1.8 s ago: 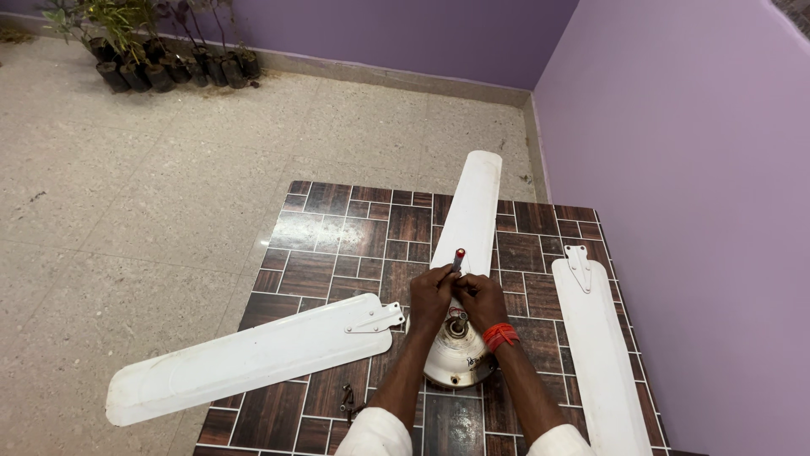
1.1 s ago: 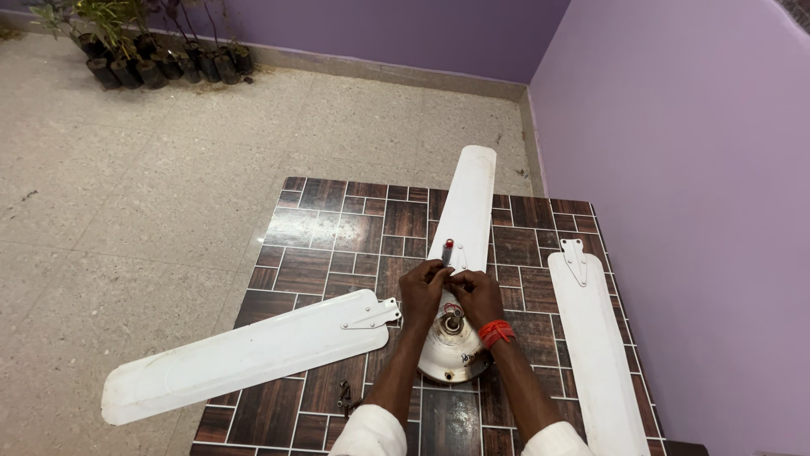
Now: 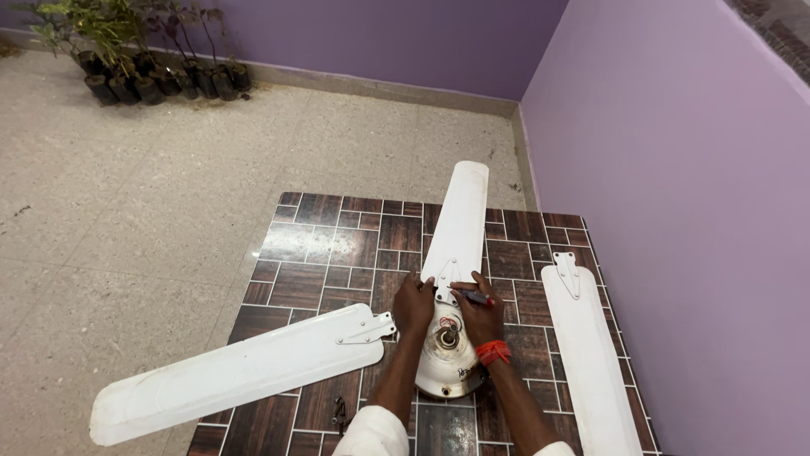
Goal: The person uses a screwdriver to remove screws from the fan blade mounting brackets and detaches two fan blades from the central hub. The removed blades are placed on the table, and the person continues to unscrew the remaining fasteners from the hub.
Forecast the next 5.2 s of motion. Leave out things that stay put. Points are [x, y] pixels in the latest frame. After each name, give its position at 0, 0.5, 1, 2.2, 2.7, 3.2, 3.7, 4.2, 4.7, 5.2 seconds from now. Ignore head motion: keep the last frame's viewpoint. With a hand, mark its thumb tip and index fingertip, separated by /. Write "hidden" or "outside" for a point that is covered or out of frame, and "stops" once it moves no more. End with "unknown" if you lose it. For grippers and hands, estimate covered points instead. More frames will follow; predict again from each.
screwdriver with red cap: [471, 295] [472, 290] [470, 285] [459, 271] [456, 272] [445, 275] stops
right hand: [456, 293]/[471, 272] [454, 290]/[471, 271] [454, 289]/[477, 272] [450, 274]/[463, 251] [448, 274]/[453, 261] [443, 266]/[460, 270] [437, 272]/[449, 275] [458, 278]/[437, 268] [445, 281]/[443, 270] [439, 276]/[444, 270]

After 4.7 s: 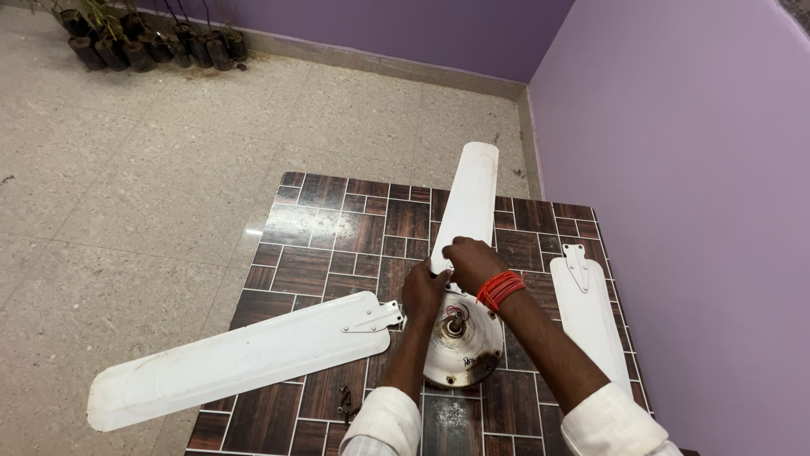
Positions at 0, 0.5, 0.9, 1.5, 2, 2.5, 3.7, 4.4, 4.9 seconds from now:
screwdriver with red cap: [455, 271] [456, 269] [456, 268] [464, 256] [490, 274] [475, 284] [461, 290] stops
right hand: [456, 273]/[454, 262] [450, 268]/[455, 262] [460, 274]/[454, 259] [459, 261]/[470, 226] [483, 272]/[485, 268] [470, 281]/[468, 277] [462, 298]/[457, 284] [453, 287]/[454, 283] [457, 291]/[456, 287]

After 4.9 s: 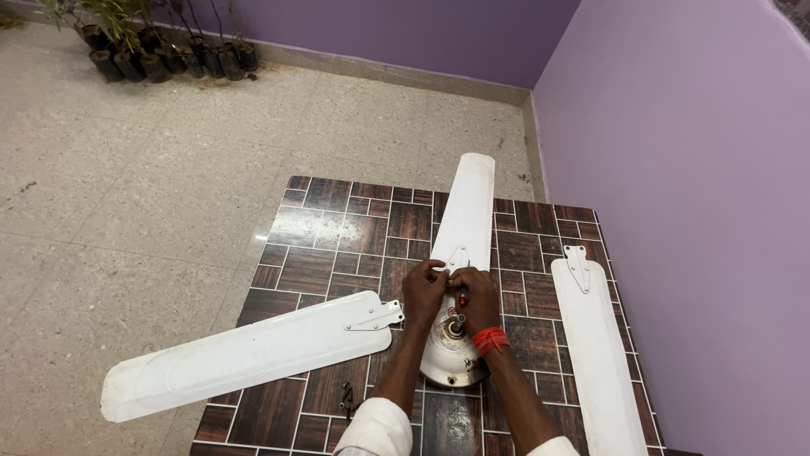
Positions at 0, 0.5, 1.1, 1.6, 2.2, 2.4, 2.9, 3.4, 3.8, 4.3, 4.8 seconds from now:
screwdriver with red cap: [463, 293] [474, 288] [494, 283] [489, 278] [500, 287] [495, 292] [498, 297] [551, 334] [634, 438] outside [618, 455]
white fan blade: [467, 215] [467, 217] [467, 216] [465, 218] [468, 226] [466, 228] [467, 227] [490, 234] [561, 305] [564, 336] [565, 329]
small metal screw: hidden [458, 275] [452, 275] [450, 274] hidden hidden hidden hidden [439, 275] stops
left hand: [447, 272]/[442, 266] [455, 279]/[456, 273] [452, 277]/[450, 274] [450, 275]/[449, 273] [428, 263]/[430, 262] [431, 264]/[433, 263] [428, 269]/[428, 265] [439, 276]/[436, 274] stops
right hand: [456, 291]/[455, 287] [464, 281]/[463, 283] [490, 274]/[492, 271] [479, 274]/[486, 270] [486, 274]/[480, 282] [482, 280]/[479, 279] [485, 279]/[486, 272] [537, 307]/[542, 298] [612, 399]/[616, 394] [602, 430]/[612, 433] [603, 428]/[616, 435]

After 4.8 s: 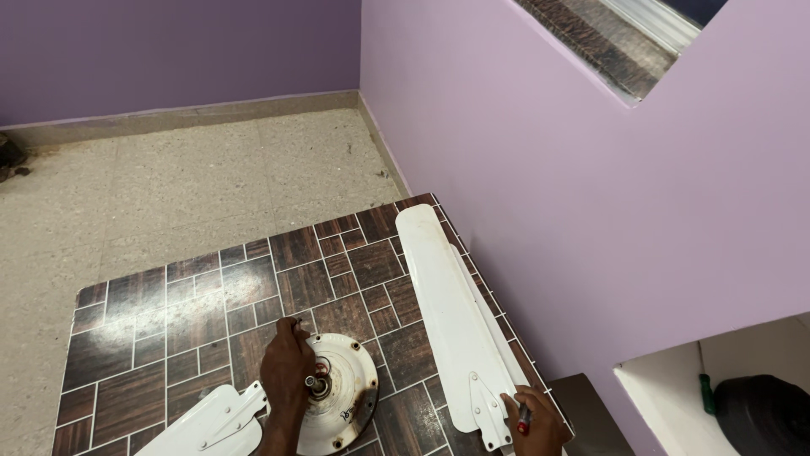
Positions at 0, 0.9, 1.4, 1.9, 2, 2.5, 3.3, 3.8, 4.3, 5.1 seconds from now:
screwdriver with red cap: [524, 417] [381, 399] [352, 409] [360, 408] [361, 410] [360, 412] [361, 408] [369, 417] [390, 403] [394, 399]
small metal screw: [302, 326] [308, 319] [261, 374] outside outside outside hidden hidden hidden hidden
left hand: [299, 330]/[297, 327] [302, 324]/[305, 317] [262, 378]/[261, 370] outside outside outside outside outside [293, 455]/[262, 426] [325, 435]/[290, 406]
right hand: [505, 399]/[517, 398] [353, 395]/[358, 360] [327, 410]/[336, 384] [334, 400]/[345, 387] [335, 401]/[347, 388] [335, 402]/[347, 392] [335, 401]/[347, 390] [341, 419]/[353, 392] [374, 387]/[383, 360] [376, 387]/[381, 370]

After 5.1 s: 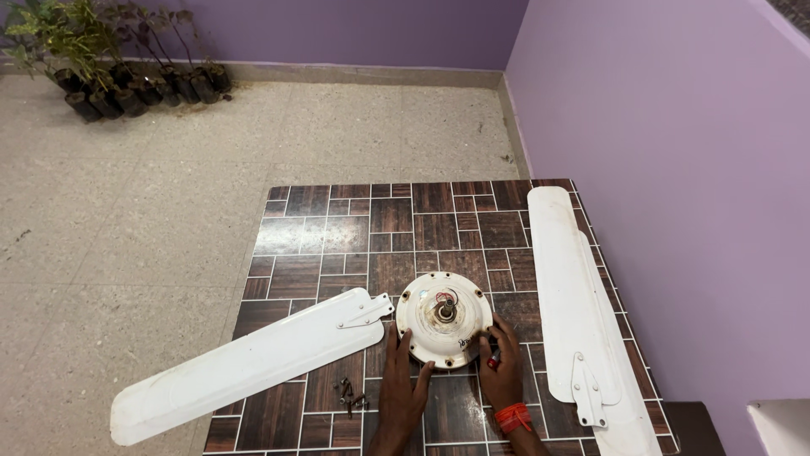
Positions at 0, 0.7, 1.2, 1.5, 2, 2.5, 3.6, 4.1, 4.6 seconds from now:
left hand: [430, 363]/[406, 329] [431, 364]/[407, 329] [418, 362]/[401, 339] [428, 364]/[397, 330] [430, 365]/[396, 326] [422, 369]/[409, 345] [433, 368]/[409, 335] [435, 363]/[406, 329] [434, 363]/[405, 330]
right hand: [481, 338]/[487, 326] [481, 338]/[486, 329] [485, 338]/[503, 315] [479, 341]/[493, 319] [478, 341]/[490, 322] [486, 339]/[503, 315] [481, 340]/[495, 323] stops

